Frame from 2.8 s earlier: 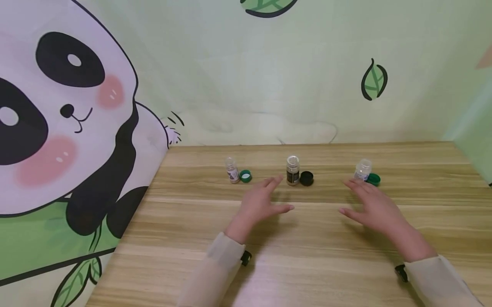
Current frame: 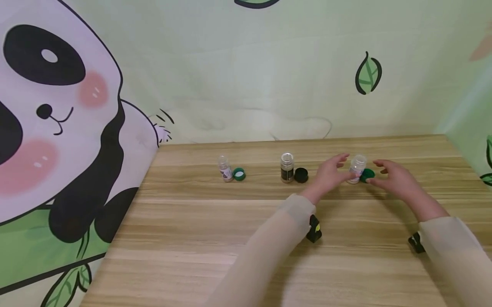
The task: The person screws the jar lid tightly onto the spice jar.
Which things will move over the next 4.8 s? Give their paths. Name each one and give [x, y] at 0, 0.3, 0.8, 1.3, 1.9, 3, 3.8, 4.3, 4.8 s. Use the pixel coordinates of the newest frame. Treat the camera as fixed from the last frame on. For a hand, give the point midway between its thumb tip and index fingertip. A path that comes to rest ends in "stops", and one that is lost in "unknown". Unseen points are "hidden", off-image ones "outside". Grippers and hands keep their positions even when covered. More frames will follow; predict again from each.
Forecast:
green spice jar lid: [367, 175] [367, 175] [369, 174] [369, 173] [370, 173] [373, 171] [378, 164] stops

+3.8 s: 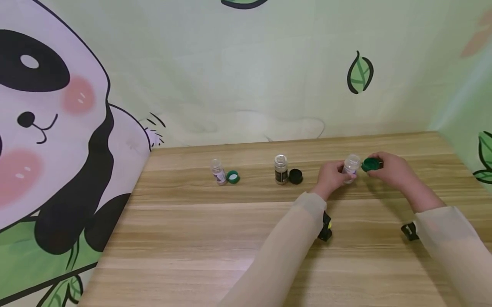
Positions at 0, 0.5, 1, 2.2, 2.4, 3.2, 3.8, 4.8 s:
green spice jar lid: [371, 164] [372, 162] [370, 161] [367, 157] [365, 156] [358, 156] [355, 157] [354, 158]
right hand: [357, 164] [356, 162] [355, 161] [350, 158] [349, 158] [342, 158] [339, 159] [338, 160]

